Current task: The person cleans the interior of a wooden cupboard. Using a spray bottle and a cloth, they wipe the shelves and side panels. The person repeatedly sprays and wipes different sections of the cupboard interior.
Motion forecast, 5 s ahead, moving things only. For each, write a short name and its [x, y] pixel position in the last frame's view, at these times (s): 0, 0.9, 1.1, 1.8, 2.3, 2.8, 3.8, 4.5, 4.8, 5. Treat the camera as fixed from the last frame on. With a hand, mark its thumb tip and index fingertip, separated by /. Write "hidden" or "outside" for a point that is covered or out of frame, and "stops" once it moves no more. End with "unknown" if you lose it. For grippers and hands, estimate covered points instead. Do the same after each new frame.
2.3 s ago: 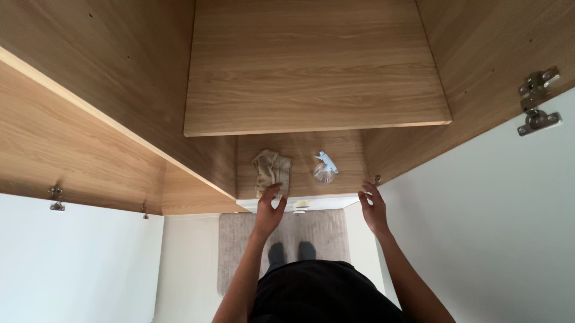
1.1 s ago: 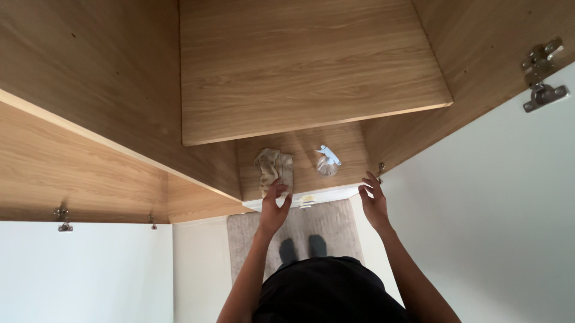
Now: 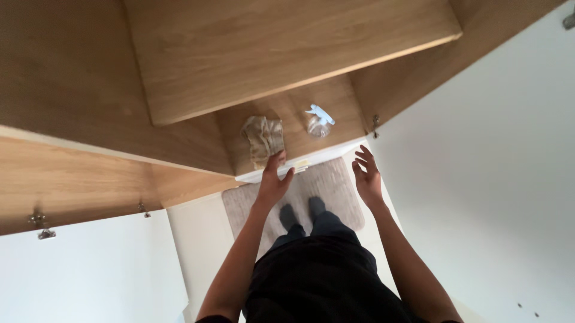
clear spray bottle with light blue trigger head: [319, 122] [319, 122] [319, 122] [323, 124] [307, 160] [279, 221] [241, 245] [249, 219] [255, 190] [267, 174]
beige and yellow checked cloth: [264, 140] [264, 140] [264, 140] [264, 140] [264, 140] [264, 140] [263, 178] [306, 170] [355, 150] [401, 141]
left hand: [293, 168]/[283, 151] [331, 140]/[306, 117] [338, 135]/[311, 110] [337, 122]/[322, 102] [315, 151]/[306, 135] [276, 220]/[259, 203] [225, 240]/[219, 231] [221, 229]/[205, 212] [228, 209]/[219, 197] [240, 189]/[233, 180]
right hand: [355, 163]/[362, 147] [375, 155]/[379, 142] [376, 153]/[379, 141] [385, 153]/[386, 142] [383, 154]/[383, 141] [314, 175]/[312, 160] [248, 180]/[248, 169] [305, 166]/[302, 155] [364, 166]/[352, 146] [418, 174]/[402, 143]

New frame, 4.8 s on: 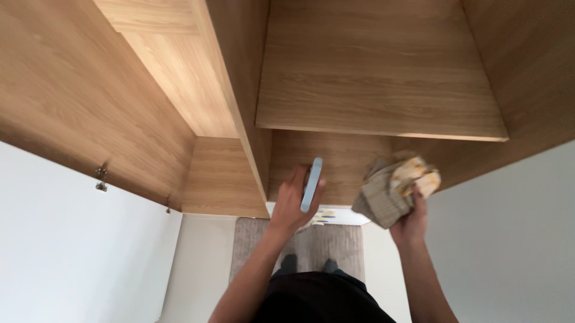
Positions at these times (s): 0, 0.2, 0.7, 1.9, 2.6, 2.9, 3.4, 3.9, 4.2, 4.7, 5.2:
clear spray bottle with light blue trigger head: [309, 192] [326, 183] [324, 184] [285, 188] [303, 173] [326, 161] [339, 158] [330, 172] [308, 171] [307, 153] [305, 153]
beige and yellow checked cloth: [395, 188] [438, 189] [482, 168] [330, 106] [331, 91] [364, 102] [411, 81] [370, 52] [308, 85] [359, 73] [355, 93]
left hand: [323, 180]/[314, 172] [341, 165]/[334, 161] [343, 166]/[336, 160] [293, 179]/[292, 157] [311, 159]/[308, 152] [333, 148]/[331, 130] [346, 138]/[341, 132] [338, 167]/[313, 140] [313, 159]/[297, 139] [318, 132]/[305, 108] [321, 128]/[315, 120]
right hand: [418, 188]/[407, 174] [465, 198]/[454, 177] [514, 180]/[514, 160] [312, 115]/[314, 91] [319, 105]/[321, 74] [361, 115]/[360, 87] [408, 83]/[416, 62] [360, 55]/[375, 29] [304, 98]/[303, 70] [345, 73]/[357, 49] [351, 94]/[357, 73]

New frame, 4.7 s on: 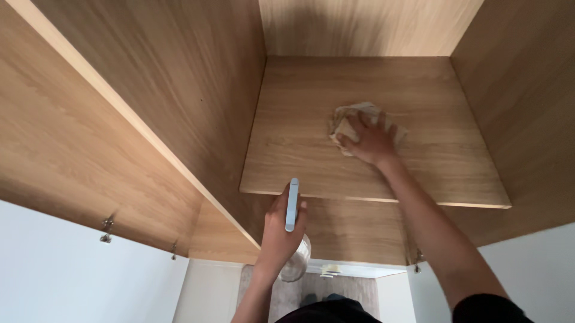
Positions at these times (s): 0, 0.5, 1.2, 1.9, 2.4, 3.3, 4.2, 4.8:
clear spray bottle with light blue trigger head: [293, 226] [292, 224] [291, 217] [287, 224] [290, 203] [337, 168] [336, 148] [331, 156]
beige and yellow checked cloth: [359, 127] [356, 145] [357, 145] [375, 108] [297, 137] [345, 121] [395, 79] [416, 14]
left hand: [303, 205]/[292, 182] [307, 200]/[303, 191] [308, 195]/[302, 185] [302, 206]/[291, 186] [301, 183]/[294, 172] [350, 137]/[343, 133] [347, 102]/[343, 104] [340, 112]/[338, 111]
right hand: [337, 139]/[349, 115] [343, 158]/[350, 137] [343, 157]/[348, 135] [353, 116]/[365, 96] [292, 158]/[286, 135] [339, 141]/[335, 118] [396, 73]/[403, 71] [412, 11]/[425, 8]

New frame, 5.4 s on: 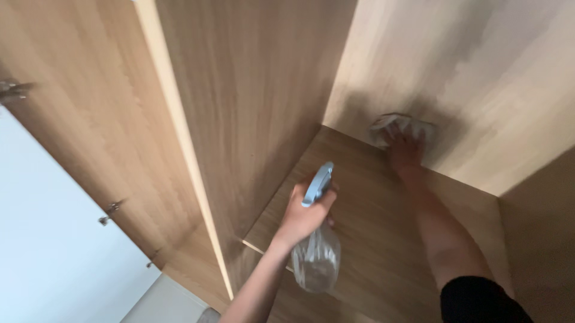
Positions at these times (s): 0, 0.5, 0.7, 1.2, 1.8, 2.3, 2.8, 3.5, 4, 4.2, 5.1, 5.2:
clear spray bottle with light blue trigger head: [317, 231] [345, 225] [326, 231] [234, 240] [172, 280] [154, 295] [153, 301] [142, 286] [132, 303] [137, 306] [121, 316] [119, 313]
beige and yellow checked cloth: [402, 134] [492, 161] [454, 150] [331, 139] [197, 182] [263, 121] [205, 138] [212, 207] [202, 158] [229, 126] [219, 103] [227, 109]
left hand: [332, 193]/[334, 186] [365, 186]/[364, 184] [341, 189]/[341, 188] [244, 209]/[239, 196] [184, 269]/[171, 237] [167, 282]/[152, 242] [168, 275]/[179, 253] [168, 251]/[167, 242] [149, 303]/[144, 249] [153, 293]/[137, 248] [147, 297]/[128, 258] [147, 290]/[129, 258]
right hand: [386, 149]/[384, 129] [483, 149]/[515, 146] [443, 142]/[467, 141] [343, 139]/[331, 131] [198, 207]/[203, 181] [261, 115]/[261, 111] [196, 175]/[197, 156] [204, 236]/[204, 229] [189, 193]/[196, 166] [224, 135]/[224, 121] [211, 122]/[208, 112] [221, 122]/[220, 108]

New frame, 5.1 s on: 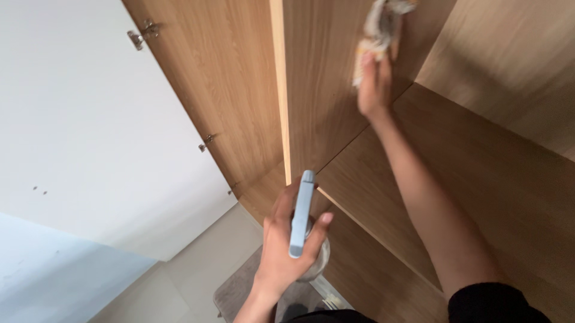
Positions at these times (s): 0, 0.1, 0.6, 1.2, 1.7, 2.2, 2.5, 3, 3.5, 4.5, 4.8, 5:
clear spray bottle with light blue trigger head: [304, 227] [306, 224] [318, 206] [288, 238] [291, 238] [292, 230] [298, 218] [294, 219] [292, 220] [276, 231] [281, 229] [300, 229]
beige and yellow checked cloth: [380, 36] [389, 43] [341, 115] [320, 12] [304, 119] outside [360, 26] [296, 114] [366, 26] [300, 72] [341, 105] [382, 113]
left hand: [327, 217]/[306, 179] [330, 211]/[312, 179] [336, 187]/[321, 161] [303, 222]/[287, 193] [308, 221]/[293, 189] [308, 217]/[292, 183] [315, 205]/[295, 180] [314, 205]/[290, 177] [309, 207]/[285, 181] [290, 216]/[272, 191] [294, 220]/[278, 195] [314, 220]/[301, 199]
right hand: [369, 57]/[361, 46] [381, 58]/[377, 43] [333, 141]/[331, 111] [319, 22]/outside [295, 150]/[289, 127] outside [350, 46]/[351, 18] [286, 142]/[280, 123] [350, 49]/[357, 23] [287, 108]/[286, 81] [347, 127]/[343, 108] [382, 112]/[380, 107]

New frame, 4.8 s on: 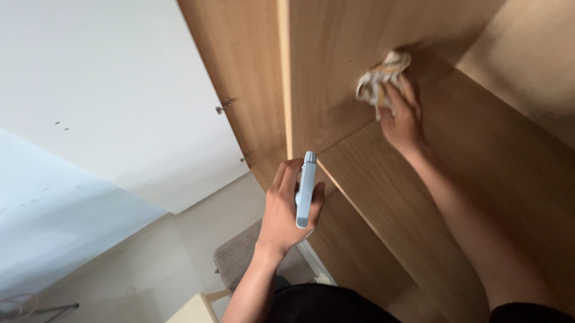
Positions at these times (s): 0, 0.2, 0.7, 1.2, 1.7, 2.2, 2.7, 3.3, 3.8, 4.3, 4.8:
clear spray bottle with light blue trigger head: [305, 195] [322, 199] [340, 215] [324, 221] [324, 224] [379, 251] [432, 272] [388, 252] [372, 239] [400, 256] [401, 266]
beige and yellow checked cloth: [382, 81] [423, 95] [450, 153] [414, 135] [415, 129] [502, 250] outside outside [474, 198] [567, 275] outside
left hand: [320, 188]/[307, 161] [337, 192]/[327, 169] [361, 210]/[355, 195] [342, 216]/[338, 203] [341, 220]/[340, 204] [400, 253]/[406, 237] [467, 280]/[468, 269] [410, 258]/[417, 244] [394, 240]/[398, 234] [425, 261]/[433, 251] [427, 265]/[429, 251]
right hand: [384, 106]/[383, 84] [425, 94]/[422, 89] [449, 156]/[453, 146] [403, 150]/[406, 134] [400, 139]/[406, 126] [481, 256]/[493, 244] outside [573, 285]/outside [460, 198]/[464, 184] [555, 275]/[564, 263] outside

